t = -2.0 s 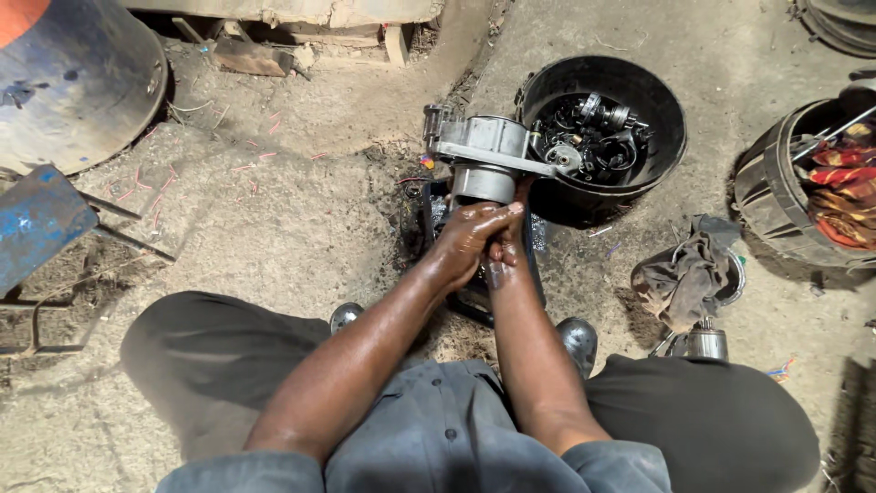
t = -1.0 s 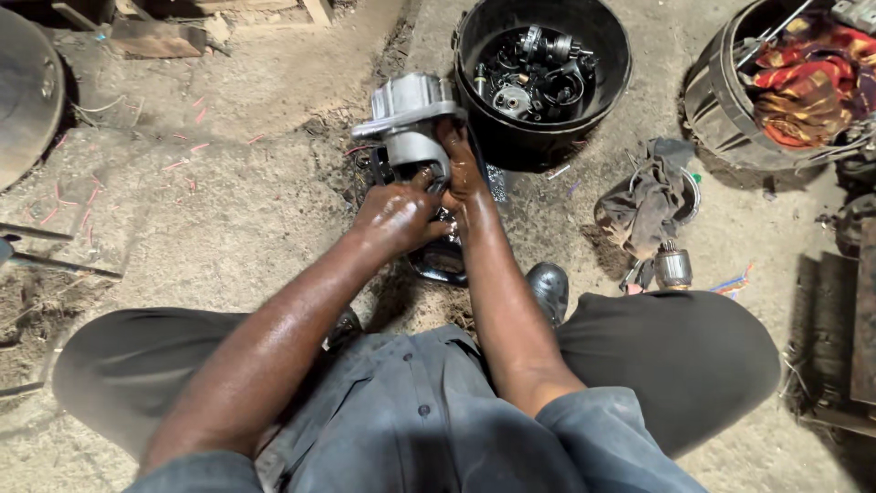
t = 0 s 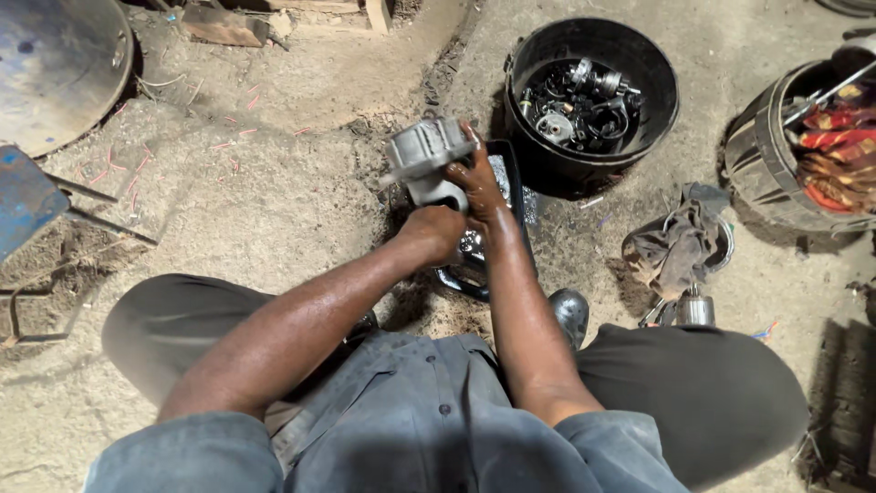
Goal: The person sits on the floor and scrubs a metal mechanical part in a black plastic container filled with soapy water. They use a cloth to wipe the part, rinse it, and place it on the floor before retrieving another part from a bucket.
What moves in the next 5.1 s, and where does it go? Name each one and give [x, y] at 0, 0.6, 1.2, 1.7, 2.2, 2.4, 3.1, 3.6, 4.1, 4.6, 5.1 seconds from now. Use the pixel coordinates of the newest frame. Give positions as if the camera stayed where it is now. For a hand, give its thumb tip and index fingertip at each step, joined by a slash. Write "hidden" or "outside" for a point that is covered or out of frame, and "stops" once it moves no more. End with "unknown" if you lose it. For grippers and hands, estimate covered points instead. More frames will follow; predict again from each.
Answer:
silver metal starter motor housing: [431, 160] [477, 135] [485, 119] [485, 133] [484, 134] [479, 142] [466, 147] [482, 140] [464, 150] [487, 147] [476, 156]
left hand: [453, 255]/[460, 239] [416, 154]/[466, 168] [446, 143]/[490, 130] [487, 249]/[482, 219] [475, 165]/[500, 156] [495, 218]/[498, 191] [487, 217]/[481, 215] [520, 178]/[518, 191] [448, 259]/[446, 234] [508, 233]/[506, 219] [490, 247]/[486, 237]
right hand: [447, 168]/[465, 125] [513, 170]/[478, 175] [516, 173]/[476, 167] [527, 139]/[490, 132] [518, 151]/[484, 141] [507, 147]/[481, 142] [499, 151]/[460, 161] [518, 167]/[469, 165] [497, 150]/[493, 134] [522, 154]/[490, 159] [506, 156]/[496, 144]

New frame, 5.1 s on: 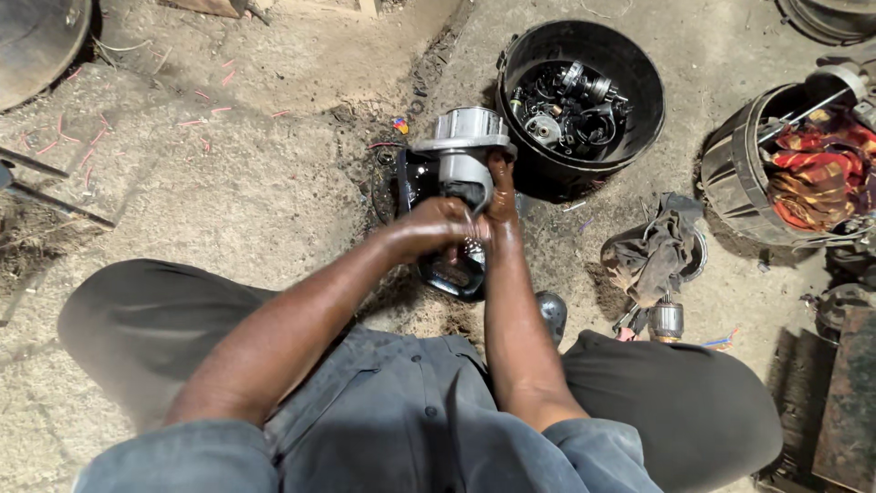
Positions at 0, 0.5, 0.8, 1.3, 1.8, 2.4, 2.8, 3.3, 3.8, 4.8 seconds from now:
silver metal starter motor housing: [465, 152] [465, 153] [461, 153] [474, 149] [507, 116] [477, 133] [463, 134] [480, 142] [489, 161] [473, 182]
small dark scrubbing cloth: [464, 194] [458, 193] [457, 195] [471, 191] [472, 191] [474, 190] [474, 189] [457, 182] [428, 167] hidden
left hand: [477, 248]/[472, 236] [447, 241]/[442, 207] [414, 228]/[427, 197] [475, 231]/[458, 228] [447, 131]/[510, 144] [508, 241]/[488, 208] [508, 192]/[500, 202] [428, 230]/[441, 202] [430, 197]/[436, 178] [431, 242]/[433, 219]
right hand: [497, 155]/[487, 141] [497, 155]/[491, 141] [480, 154]/[492, 132] [510, 157]/[481, 147] [511, 179]/[468, 165] [511, 175]/[477, 157] [490, 162]/[479, 145] [492, 141]/[516, 128] [527, 158]/[488, 156] [503, 168]/[484, 178]

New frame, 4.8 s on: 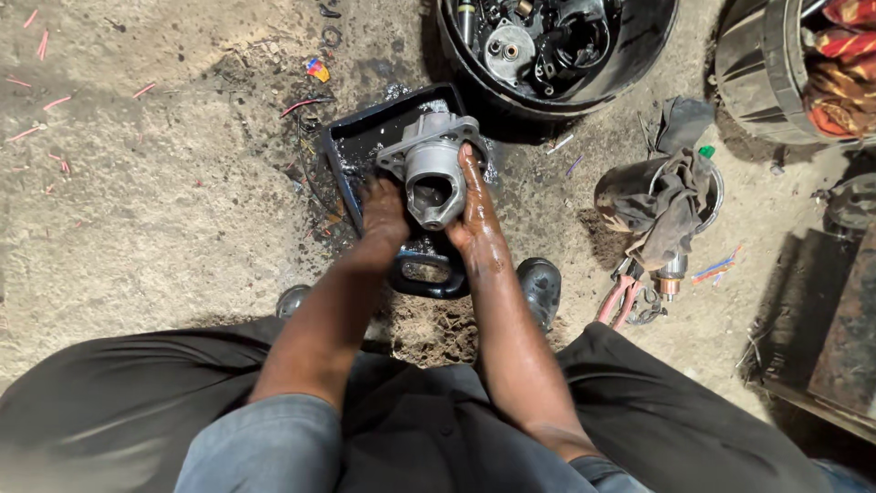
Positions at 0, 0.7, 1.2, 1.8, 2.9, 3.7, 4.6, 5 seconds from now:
silver metal starter motor housing: [433, 164] [447, 158] [442, 137] [448, 153] [460, 163] [427, 174] [443, 187] [444, 173]
small dark scrubbing cloth: hidden [439, 208] [430, 208] [419, 209] [452, 141] [384, 140] [393, 177] [370, 183]
left hand: [398, 218]/[393, 187] [443, 225]/[449, 199] [476, 245]/[476, 208] [424, 218]/[421, 202] [441, 141]/[445, 121] [379, 147]/[382, 133] [395, 186]/[395, 126] [370, 184]/[377, 148]
right hand: [468, 147]/[445, 150] [474, 152]/[459, 139] [485, 147]/[439, 149] [484, 180]/[496, 107] [443, 200]/[497, 112] [442, 232]/[513, 108] [494, 174]/[445, 145] [496, 165]/[461, 144]

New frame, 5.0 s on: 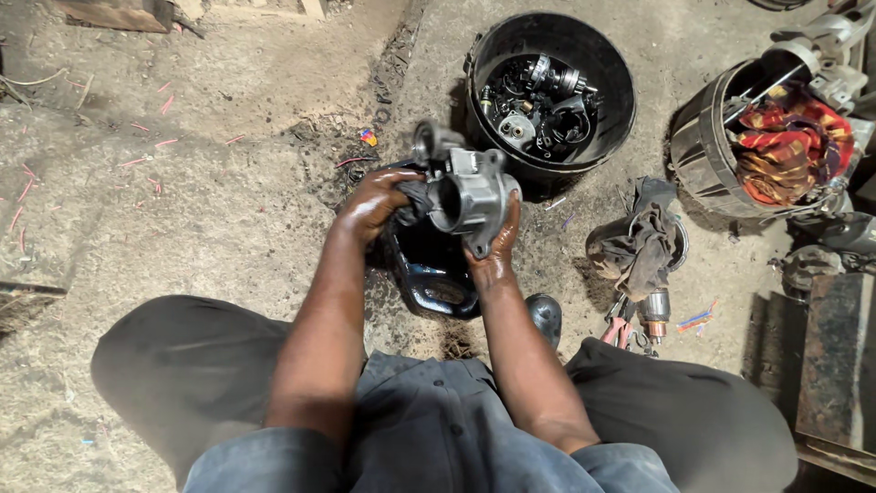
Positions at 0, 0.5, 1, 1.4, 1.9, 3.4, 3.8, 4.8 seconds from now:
silver metal starter motor housing: [472, 196] [471, 196] [468, 190] [446, 187] [445, 201] [696, 213] [678, 233] [669, 238]
black cut-open plastic jerrycan: [431, 244] [431, 244] [431, 244] [431, 244] [431, 244] [439, 227] stops
left hand: [415, 199]/[422, 175] [409, 220]/[409, 205] [413, 200]/[419, 198] [406, 171]/[429, 159] [418, 166]/[444, 176] [407, 196]/[408, 193] [372, 202]/[377, 202] [402, 234]/[386, 226]
right hand: [512, 188]/[485, 176] [478, 186]/[508, 166] [454, 201]/[511, 153] [438, 214]/[506, 157] [438, 226]/[503, 171] [686, 209]/[778, 205] [664, 237]/[740, 233] [648, 201]/[660, 200]

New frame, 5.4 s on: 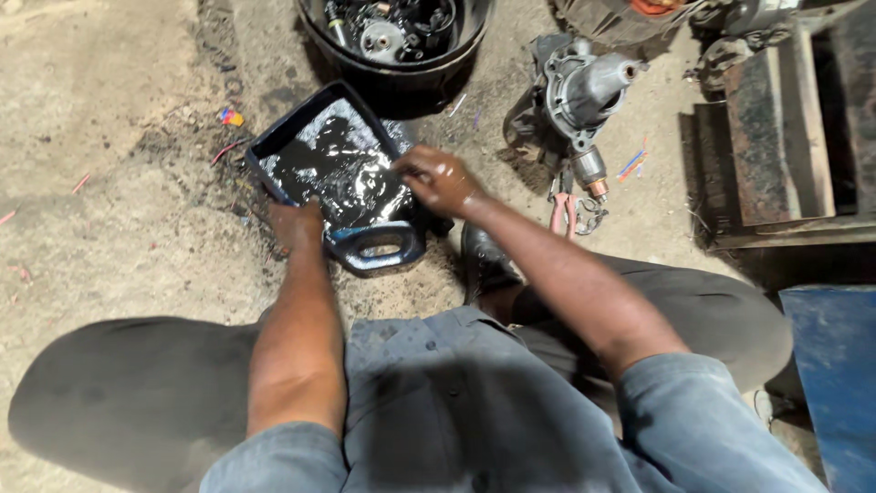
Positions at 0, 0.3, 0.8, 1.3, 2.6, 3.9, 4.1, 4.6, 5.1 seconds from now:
black cut-open plastic jerrycan: [337, 178] [336, 178] [347, 188] [337, 199] [322, 211] hidden hidden hidden hidden
left hand: [313, 200]/[275, 205] [318, 214]/[294, 215] [313, 219]/[290, 224] [308, 231]/[297, 231] [211, 208]/[220, 225] unknown
right hand: [401, 182]/[392, 170] [387, 213]/[388, 199] [392, 179]/[409, 168] [400, 169]/[403, 161] [402, 110]/[418, 123] unknown

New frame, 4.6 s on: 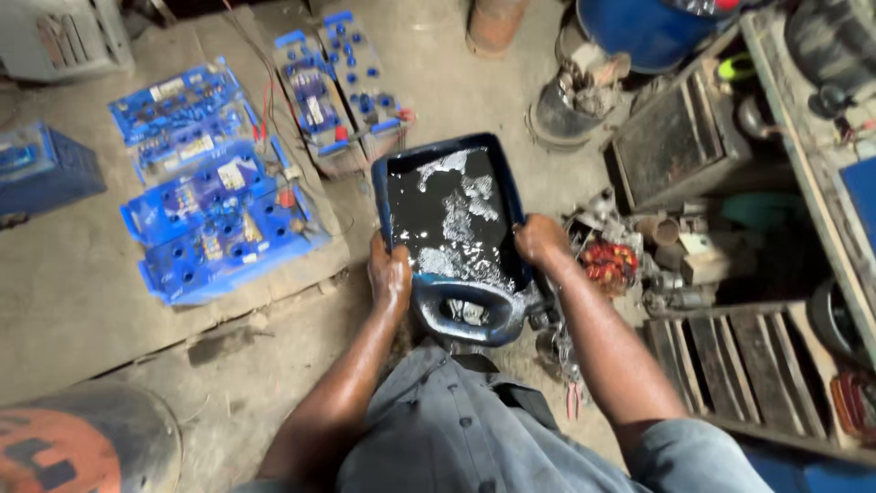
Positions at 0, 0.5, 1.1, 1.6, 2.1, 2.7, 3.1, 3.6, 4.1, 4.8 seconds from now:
black cut-open plastic jerrycan: [449, 236] [465, 129] [435, 1] outside outside [365, 11] [362, 22] [357, 2] stops
left hand: [400, 242]/[394, 222] [424, 135]/[421, 129] outside outside outside [356, 27]/[347, 37] [351, 35]/[342, 40] [350, 11]/[338, 6] [360, 21]/[350, 25] [375, 32]/[367, 30]
right hand: [516, 224]/[526, 227] [527, 115]/[533, 119] outside outside outside outside outside outside outside outside

